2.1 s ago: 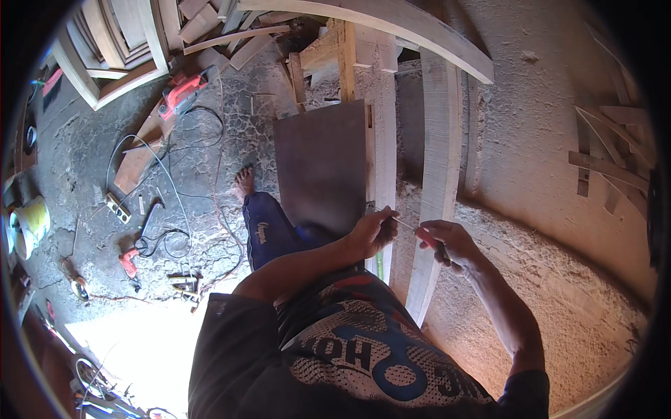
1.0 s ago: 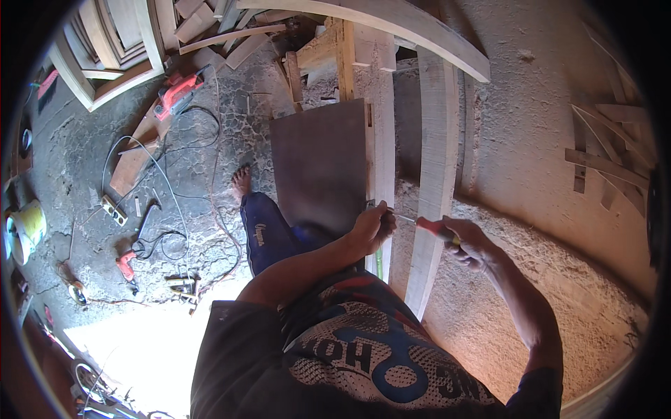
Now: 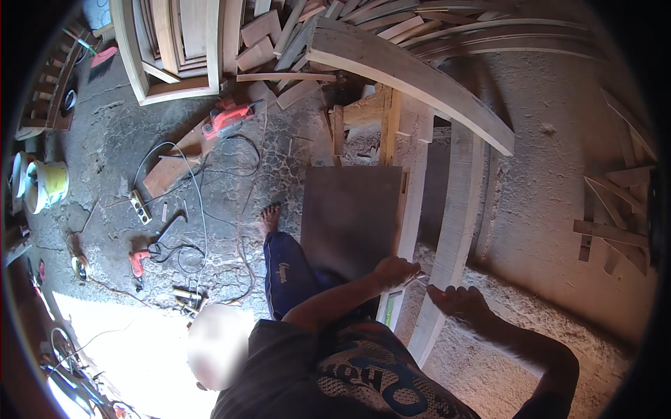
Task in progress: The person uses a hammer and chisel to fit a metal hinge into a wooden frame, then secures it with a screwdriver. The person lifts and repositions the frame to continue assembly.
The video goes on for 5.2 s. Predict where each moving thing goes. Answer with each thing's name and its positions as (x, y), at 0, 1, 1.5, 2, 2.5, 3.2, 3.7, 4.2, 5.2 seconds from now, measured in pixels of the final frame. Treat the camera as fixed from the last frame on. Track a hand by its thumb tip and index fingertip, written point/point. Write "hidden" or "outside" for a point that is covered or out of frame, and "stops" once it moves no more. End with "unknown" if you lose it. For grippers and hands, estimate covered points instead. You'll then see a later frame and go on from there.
left hand: (420, 278)/(412, 273) (411, 277)/(413, 272) stops
right hand: (441, 303)/(438, 290) (433, 288)/(427, 286) (436, 289)/(427, 292) (435, 288)/(425, 285) (434, 296)/(426, 284) (435, 290)/(425, 297) (426, 298)/(418, 288) (422, 303)/(421, 284) (424, 306)/(418, 289)

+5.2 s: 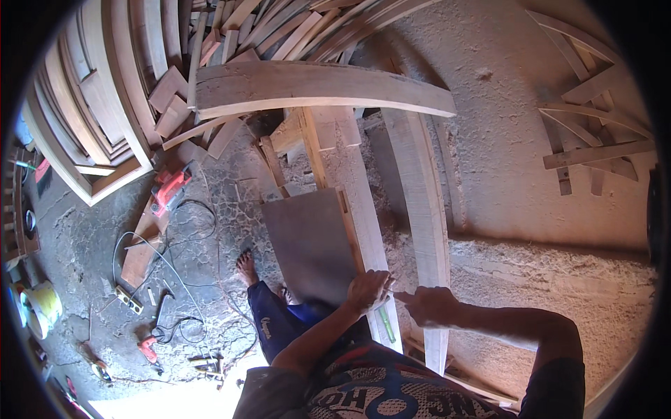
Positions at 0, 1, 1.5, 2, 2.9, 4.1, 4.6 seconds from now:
red-handled screwdriver: (402, 296) (411, 310) (409, 310) (406, 303) (407, 295) (406, 294) (407, 300)
left hand: (390, 282)/(387, 278) (370, 286)/(353, 256) (370, 286)/(353, 255) (372, 286)/(353, 255) (373, 285)/(352, 255) (384, 290)/(385, 285) (385, 292)/(388, 287)
right hand: (409, 308)/(398, 294) (418, 320)/(414, 311) (416, 319)/(412, 310) (414, 315)/(410, 305) (416, 304)/(409, 289) (418, 309)/(414, 299) (412, 311)/(407, 295)

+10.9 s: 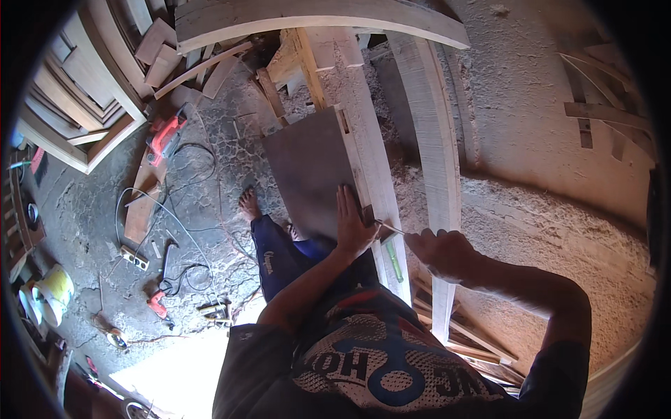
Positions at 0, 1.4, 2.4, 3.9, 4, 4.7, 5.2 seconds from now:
red-handled screwdriver: (407, 236) (330, 230) (395, 262) (370, 345) (370, 348) (280, 369) (285, 365)
left hand: (378, 221)/(344, 187) (337, 221)/(350, 220) (345, 221)/(358, 206) (368, 305)/(389, 300) (371, 309)/(391, 305) (391, 374)/(395, 377) (392, 372)/(392, 372)
right hand: (424, 252)/(418, 239) (348, 260)/(346, 239) (386, 272)/(386, 264) (367, 344)/(365, 342) (368, 347)/(366, 345) (286, 363)/(278, 361) (297, 361)/(285, 358)

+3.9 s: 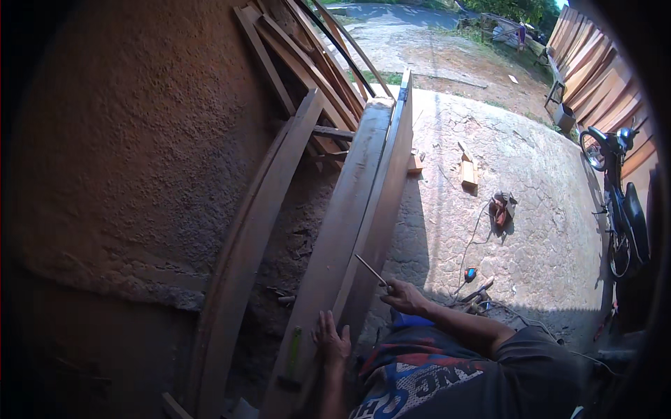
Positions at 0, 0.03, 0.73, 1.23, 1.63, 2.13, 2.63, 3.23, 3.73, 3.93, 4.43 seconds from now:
red-handled screwdriver: (384, 282) (387, 276) (482, 281) (476, 274) (471, 274) (454, 298) (454, 286) (459, 284) (454, 278) (453, 282) (460, 298)
left hand: (345, 329)/(325, 315) (347, 320)/(328, 305) (405, 137)/(404, 124) (402, 116)/(403, 114) (397, 113)/(397, 110) (395, 111)/(397, 110) (391, 113)/(393, 110) (392, 116)/(396, 113) (390, 103)/(392, 102) (395, 105)/(395, 103) (405, 119)/(415, 106)
right hand: (383, 299)/(385, 287) (386, 291)/(387, 279) (470, 287)/(474, 291) (464, 270)/(468, 281) (461, 268)/(460, 276) (447, 289)/(446, 297) (445, 279)/(445, 284) (451, 276)/(449, 283) (447, 269)/(446, 276) (447, 273)/(445, 280) (456, 290)/(455, 295)

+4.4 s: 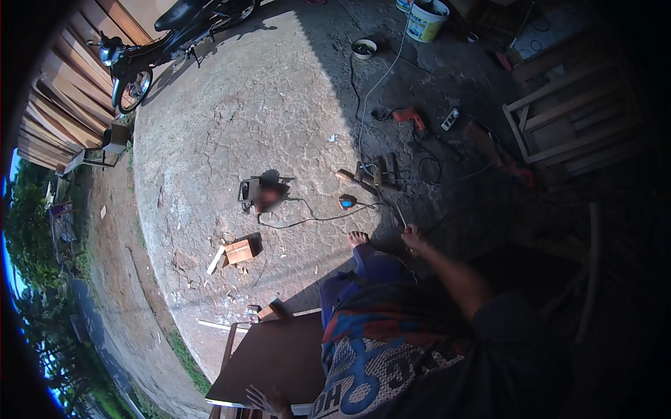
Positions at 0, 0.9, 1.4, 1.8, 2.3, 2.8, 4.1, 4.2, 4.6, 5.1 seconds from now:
red-handled screwdriver: (405, 224) (398, 279) (392, 238) (343, 220) (331, 216) (413, 222) (390, 387) (386, 388) (388, 397) (385, 399)
left hand: (272, 388)/(251, 386) (227, 274)/(227, 275) (297, 253)/(296, 253) (343, 224)/(348, 234) (335, 221)/(337, 232) (396, 221)/(400, 217) (409, 352)/(430, 362) (400, 359)/(418, 375) (395, 359)/(404, 378) (361, 374)/(369, 390)
right hand: (400, 236)/(403, 231) (396, 276)/(399, 277) (392, 240)/(389, 248) (338, 242)/(344, 224) (327, 241)/(329, 229) (405, 228)/(408, 228) (376, 381)/(385, 389) (376, 382)/(384, 392) (376, 394)/(377, 408) (228, 385)/(226, 381)

